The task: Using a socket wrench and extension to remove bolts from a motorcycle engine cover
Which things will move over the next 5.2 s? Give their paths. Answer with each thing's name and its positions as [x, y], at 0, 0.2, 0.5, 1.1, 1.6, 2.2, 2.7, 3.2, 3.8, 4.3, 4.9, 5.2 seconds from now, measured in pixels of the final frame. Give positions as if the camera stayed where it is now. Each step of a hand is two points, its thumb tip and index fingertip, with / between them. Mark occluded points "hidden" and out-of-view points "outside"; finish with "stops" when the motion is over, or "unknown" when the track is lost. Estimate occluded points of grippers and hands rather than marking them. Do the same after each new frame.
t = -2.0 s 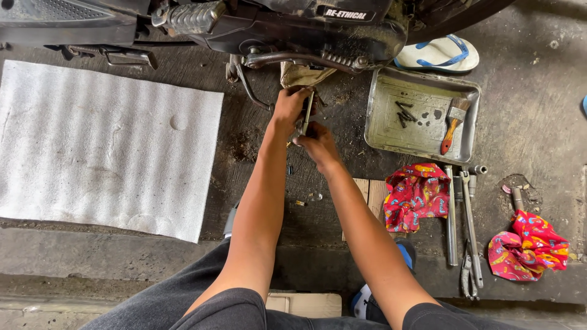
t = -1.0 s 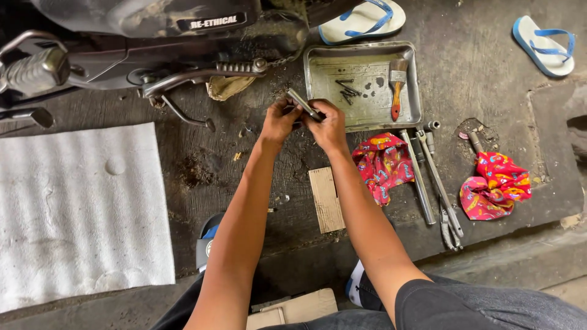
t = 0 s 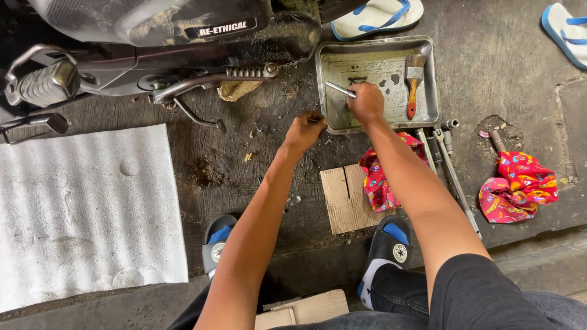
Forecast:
chrome socket with extension: [343, 91] [345, 97] [345, 99] [244, 146] [209, 121] [222, 116] [234, 103] [227, 110] [216, 115] [217, 114] [213, 115] [187, 114]
left hand: [328, 123]/[327, 121] [309, 132]/[315, 132] [192, 230]/[195, 223] [166, 147]/[167, 132] [175, 83]/[178, 80] [193, 74]/[200, 65] [207, 54]/[213, 47] [213, 89]/[214, 79] [196, 92]/[195, 78] [185, 92]/[179, 73] [183, 97]/[183, 83] [173, 101]/[174, 86]
right hand: [352, 97]/[347, 94] [352, 106]/[350, 99] [346, 107]/[352, 100] [251, 163]/[243, 150] [213, 144]/[208, 130] [225, 131]/[220, 120] [235, 116]/[232, 109] [231, 127]/[226, 113] [221, 127]/[212, 109] [226, 125]/[216, 109] [216, 123]/[206, 108] [197, 131]/[187, 120]

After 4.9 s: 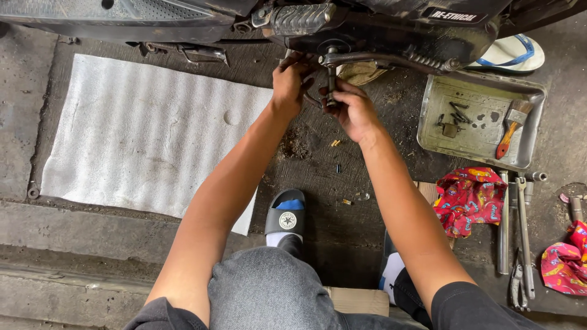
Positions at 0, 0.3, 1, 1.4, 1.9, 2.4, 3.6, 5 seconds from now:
chrome socket with extension: [331, 87] [308, 80] [299, 80] [303, 83] [297, 83] [300, 86] [299, 83] [300, 90]
right hand: [333, 95]/[325, 80] [312, 98]/[305, 86] [301, 89]/[296, 79] [303, 102]/[292, 99] [301, 100]/[290, 100] [301, 103]/[289, 101] [299, 104]/[290, 100] [295, 98]/[297, 103]

